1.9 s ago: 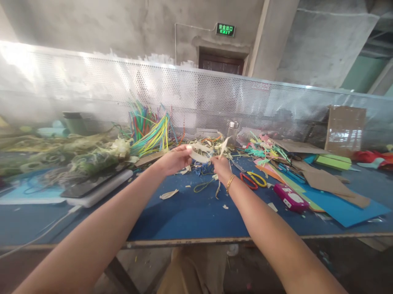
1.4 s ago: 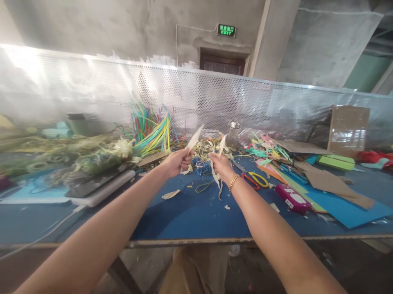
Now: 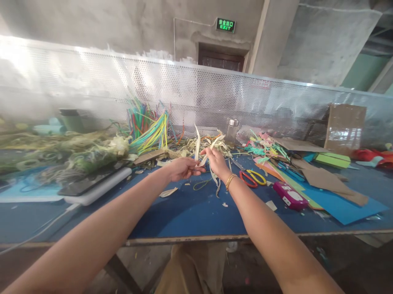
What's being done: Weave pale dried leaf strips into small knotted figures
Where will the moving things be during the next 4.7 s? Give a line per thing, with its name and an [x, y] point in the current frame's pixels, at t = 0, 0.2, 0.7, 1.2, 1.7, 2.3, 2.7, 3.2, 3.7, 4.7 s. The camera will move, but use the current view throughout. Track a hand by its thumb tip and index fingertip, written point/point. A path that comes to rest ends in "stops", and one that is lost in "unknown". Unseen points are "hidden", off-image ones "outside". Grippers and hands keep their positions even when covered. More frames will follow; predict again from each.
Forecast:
bunch of pale dried leaf strips: [198, 149] [199, 149] [205, 156] [179, 133] [190, 134] [195, 142] [205, 148] [200, 143] [243, 140] [220, 140]
left hand: [200, 164]/[201, 165] [200, 166]/[200, 167] [199, 169]/[196, 170] [180, 152]/[174, 151] [189, 148]/[186, 152] [194, 152]/[195, 157] [200, 158]/[196, 164] [197, 155]/[196, 161] [204, 159]/[203, 167] [190, 139]/[189, 139]
right hand: [207, 147]/[202, 156] [206, 148]/[201, 156] [208, 147]/[203, 155] [242, 140]/[235, 143] [208, 173]/[217, 171] [205, 155]/[208, 154] [214, 146]/[218, 148] [202, 154]/[199, 159] [230, 147]/[232, 150] [214, 153]/[217, 157]

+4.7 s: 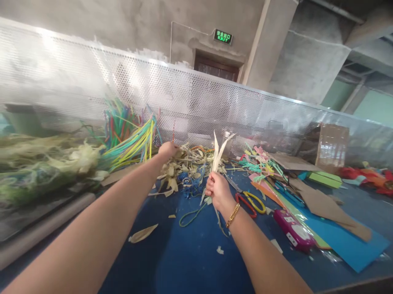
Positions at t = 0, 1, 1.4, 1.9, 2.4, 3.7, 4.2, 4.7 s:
bunch of pale dried leaf strips: [217, 159] [220, 160] [196, 163] [196, 166] [205, 164] [201, 160] [199, 164] [188, 171]
curled pale leaf strip: hidden hidden [173, 172] [176, 170] [177, 168] [176, 208] [194, 214] [194, 214]
left hand: [181, 152]/[179, 152] [168, 159]/[166, 159] [186, 181]/[183, 182] [175, 164]/[171, 165] [157, 158]/[154, 159] [181, 192]/[174, 194] [180, 171]/[177, 176] [188, 183]/[183, 191]
right hand: [209, 175]/[212, 180] [209, 173]/[212, 178] [192, 180]/[188, 186] [192, 181]/[188, 185] [202, 178]/[198, 179] [196, 176]/[190, 178] [193, 179]/[187, 183] [185, 185]/[181, 193]

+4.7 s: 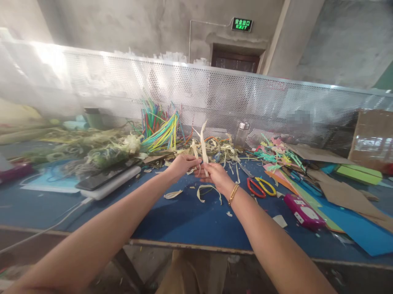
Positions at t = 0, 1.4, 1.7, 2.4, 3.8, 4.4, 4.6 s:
bunch of pale dried leaf strips: [204, 152] [199, 146] [240, 141] [244, 140] [216, 146] [230, 141] [236, 139]
long pale leaf strip: hidden hidden hidden hidden [193, 156] [207, 161] [206, 161]
left hand: [204, 161]/[200, 167] [152, 131]/[148, 136] [190, 131]/[190, 131] [212, 133]/[213, 134] [195, 161]/[191, 163] [200, 171]/[197, 171] [198, 170]/[195, 171]
right hand: [202, 163]/[198, 169] [210, 160]/[211, 168] [234, 152]/[231, 155] [237, 151]/[233, 154] [212, 156]/[208, 157] [224, 150]/[220, 149] [227, 149]/[224, 148]

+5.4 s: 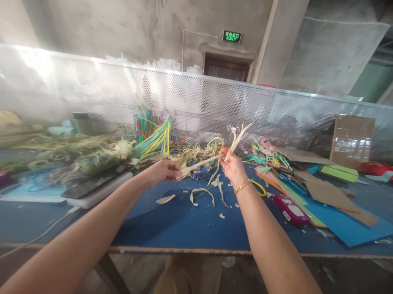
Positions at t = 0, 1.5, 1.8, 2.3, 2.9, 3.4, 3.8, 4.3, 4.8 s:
bunch of pale dried leaf strips: [235, 143] [167, 156] [168, 156] [172, 155] [173, 150] [163, 150] [154, 148] [150, 148] [159, 150]
scissors with red and yellow handles: [257, 187] [257, 187] [257, 187] [257, 187] [257, 187] [248, 187] [246, 197] [178, 200] [181, 193]
long pale leaf strip: [200, 164] [190, 164] [190, 165] [185, 171] [185, 167] [184, 161] [179, 152] [177, 151] [183, 158]
left hand: [184, 175]/[182, 173] [185, 159]/[191, 162] [185, 159]/[192, 162] [189, 165]/[183, 169] [186, 165]/[184, 166] [183, 162]/[181, 163] [176, 154]/[172, 157] [175, 152]/[170, 158] [182, 158]/[175, 162]
right hand: [228, 152]/[225, 151] [190, 168]/[194, 170] [191, 168]/[194, 172] [186, 176]/[191, 180] [237, 174]/[239, 176] [256, 196]/[254, 189] [239, 198]/[240, 194] [169, 190]/[180, 190] [176, 178]/[183, 184]

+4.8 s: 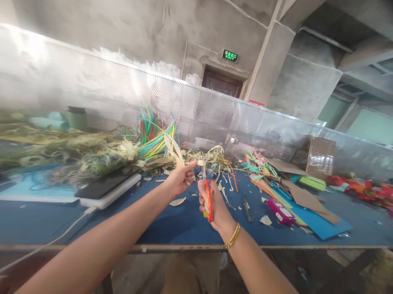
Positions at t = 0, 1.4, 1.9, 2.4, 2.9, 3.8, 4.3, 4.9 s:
bunch of pale dried leaf strips: [177, 155] [184, 156] [194, 165] [196, 167] [201, 169] [187, 164] [183, 163] [183, 163]
scissors with red and yellow handles: [207, 194] [253, 197] [258, 197] stops
long pale leaf strip: [198, 163] [198, 170] [202, 170] [206, 170] [216, 172] hidden hidden hidden
left hand: [198, 163]/[190, 167] [196, 168]/[197, 168] [203, 174]/[199, 181] [204, 180]/[198, 183] [204, 182]/[197, 187] [196, 167]/[199, 169] [192, 164]/[193, 166] [193, 163]/[194, 168]
right hand: [200, 181]/[200, 186] [254, 195]/[255, 194] [210, 175]/[208, 174] [210, 174]/[208, 170] [230, 161]/[228, 163] [200, 178]/[199, 183] [195, 184]/[194, 184] [195, 184]/[195, 186]

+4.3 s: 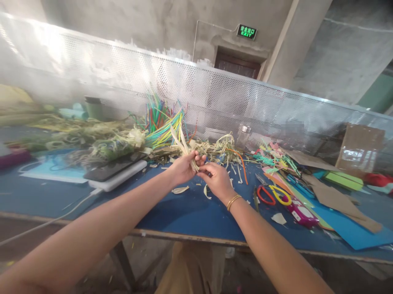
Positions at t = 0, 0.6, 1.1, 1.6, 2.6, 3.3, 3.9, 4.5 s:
bunch of pale dried leaf strips: [186, 150] [186, 150] [186, 151] [193, 148] [190, 158] [191, 158] [200, 169] [207, 176]
left hand: [196, 152]/[197, 154] [197, 151]/[198, 156] [199, 152]/[198, 159] [207, 159]/[207, 159] [190, 152]/[190, 152] [186, 142]/[185, 149] [202, 153]/[200, 159] [210, 160]/[209, 166]
right hand: [198, 173]/[197, 173] [198, 173]/[198, 175] [198, 173]/[197, 175] [204, 167]/[203, 174] [198, 172]/[201, 181] [202, 170]/[201, 177] [212, 160]/[206, 158] [205, 163]/[204, 170]

